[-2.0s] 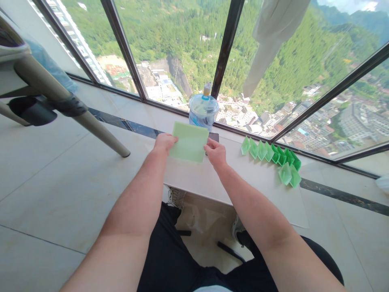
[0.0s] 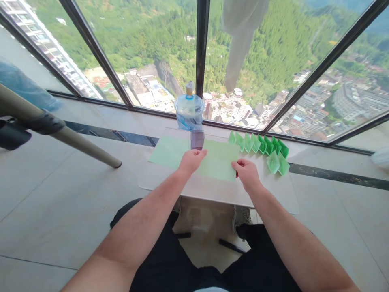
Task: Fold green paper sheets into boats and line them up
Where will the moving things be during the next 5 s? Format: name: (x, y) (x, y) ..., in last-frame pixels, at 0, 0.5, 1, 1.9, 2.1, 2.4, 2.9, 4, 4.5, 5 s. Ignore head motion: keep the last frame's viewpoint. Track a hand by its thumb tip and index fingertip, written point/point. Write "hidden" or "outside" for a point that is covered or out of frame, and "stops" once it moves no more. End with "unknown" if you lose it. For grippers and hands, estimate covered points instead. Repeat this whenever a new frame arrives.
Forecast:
light green paper sheet: (218, 160) (229, 159) (224, 154) (229, 153) (230, 153) (229, 154) (229, 155) (229, 155) (229, 156) (241, 182)
left hand: (206, 151)/(202, 158) (218, 158)/(213, 158) (213, 158)/(206, 158) (217, 152)/(211, 154) (217, 153)/(211, 153) (217, 152)/(211, 149) (217, 152)/(211, 151) (217, 152)/(211, 151) (218, 152)/(212, 151) (238, 168)/(232, 162)
right hand: (231, 163)/(233, 166) (241, 163)/(245, 166) (245, 163)/(244, 149) (240, 161)/(240, 161) (240, 159)/(239, 160) (239, 160)/(239, 161) (240, 159)/(239, 161) (239, 160)/(239, 162) (244, 155)/(244, 153) (231, 165)/(235, 168)

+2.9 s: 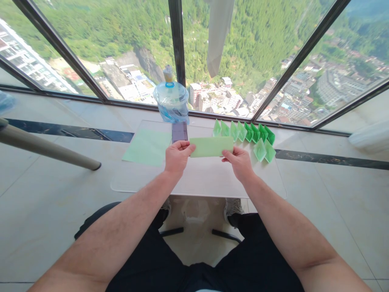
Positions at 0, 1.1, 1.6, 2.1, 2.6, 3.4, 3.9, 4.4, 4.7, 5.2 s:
light green paper sheet: (211, 147) (211, 147) (211, 148) (225, 175) (221, 168) (217, 165) (213, 177) (213, 171) (222, 159) (220, 161)
left hand: (197, 145)/(192, 144) (197, 145)/(192, 144) (198, 145)/(192, 144) (220, 161)/(215, 154) (214, 149)/(207, 152) (215, 150)/(211, 154) (218, 160)/(211, 164) (215, 158)/(211, 164) (208, 156)/(205, 162) (194, 149)/(192, 154)
right hand: (223, 151)/(223, 153) (223, 151)/(223, 154) (227, 146)/(228, 143) (213, 158)/(219, 161) (222, 146)/(226, 152) (222, 145)/(225, 152) (215, 155)/(217, 156) (220, 150)/(224, 154) (231, 143)/(234, 147) (229, 147)/(231, 150)

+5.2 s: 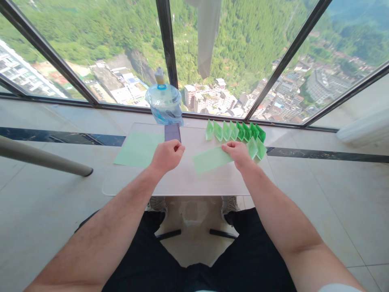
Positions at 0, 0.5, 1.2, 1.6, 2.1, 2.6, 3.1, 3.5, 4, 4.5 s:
light green paper sheet: (213, 160) (205, 166) (203, 168) stops
left hand: (185, 149)/(184, 154) (198, 173)/(201, 168) stops
right hand: (220, 146)/(223, 149) (208, 161)/(209, 157) (208, 166)/(200, 165) (209, 170)/(201, 166) stops

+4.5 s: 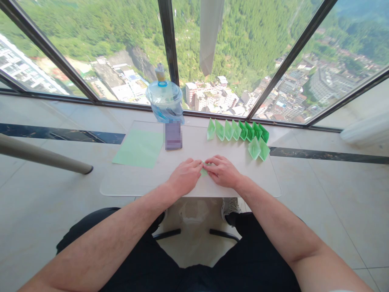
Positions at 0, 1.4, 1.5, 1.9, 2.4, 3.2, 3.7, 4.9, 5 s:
light green paper sheet: (204, 171) (203, 171) (203, 171) (203, 171) (204, 171) (208, 168) (207, 162) (205, 160) (205, 158)
left hand: (200, 173)/(203, 168) (200, 173)/(202, 167) (200, 173)/(202, 167) (200, 173)/(202, 168) (201, 172)/(203, 167) (202, 172)/(203, 170) (205, 170)/(205, 161) (204, 163)/(201, 159) (204, 163)/(200, 160)
right hand: (209, 171)/(203, 169) (208, 171)/(202, 168) (208, 171)/(202, 168) (209, 171)/(202, 168) (210, 171)/(202, 167) (223, 170)/(213, 167) (216, 164)/(208, 156) (209, 162)/(206, 153) (206, 164)/(204, 156)

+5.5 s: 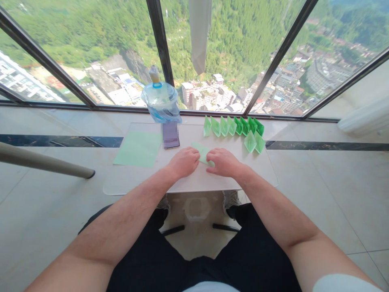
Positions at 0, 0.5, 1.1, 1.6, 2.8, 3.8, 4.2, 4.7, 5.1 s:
left hand: (199, 160)/(198, 162) (201, 159)/(198, 161) (202, 162)/(201, 164) (202, 165)/(208, 162) unknown
right hand: (208, 169)/(208, 163) (215, 163)/(212, 164) (217, 158)/(210, 157) (219, 155)/(215, 156) (211, 147)/(212, 149) (210, 147)/(211, 149) (210, 147)/(211, 149) (208, 149)/(211, 147) (217, 146)/(222, 145)

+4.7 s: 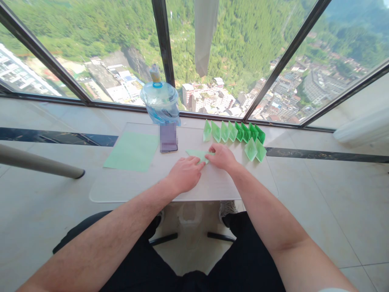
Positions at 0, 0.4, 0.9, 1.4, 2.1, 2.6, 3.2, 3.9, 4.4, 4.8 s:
light green paper sheet: (200, 155) (203, 156) (202, 156) (200, 156) (200, 164) (201, 165) (200, 165) (200, 170) (200, 171) (201, 173)
left hand: (199, 171)/(204, 165) (199, 171)/(204, 166) (199, 172)/(205, 165) (195, 171)/(203, 167) (197, 166)/(194, 157) (197, 168)/(195, 157) (197, 168)/(195, 160) (194, 164)/(196, 163) (196, 165)/(197, 167) (197, 177)/(199, 167)
right hand: (207, 155)/(210, 153) (217, 152)/(222, 151) (208, 161)/(215, 158) (198, 171)/(206, 162) (207, 164)/(206, 156) (207, 165)/(205, 157) (207, 165)/(204, 159) (205, 163)/(204, 162) (204, 164)/(204, 166) (207, 169)/(203, 167)

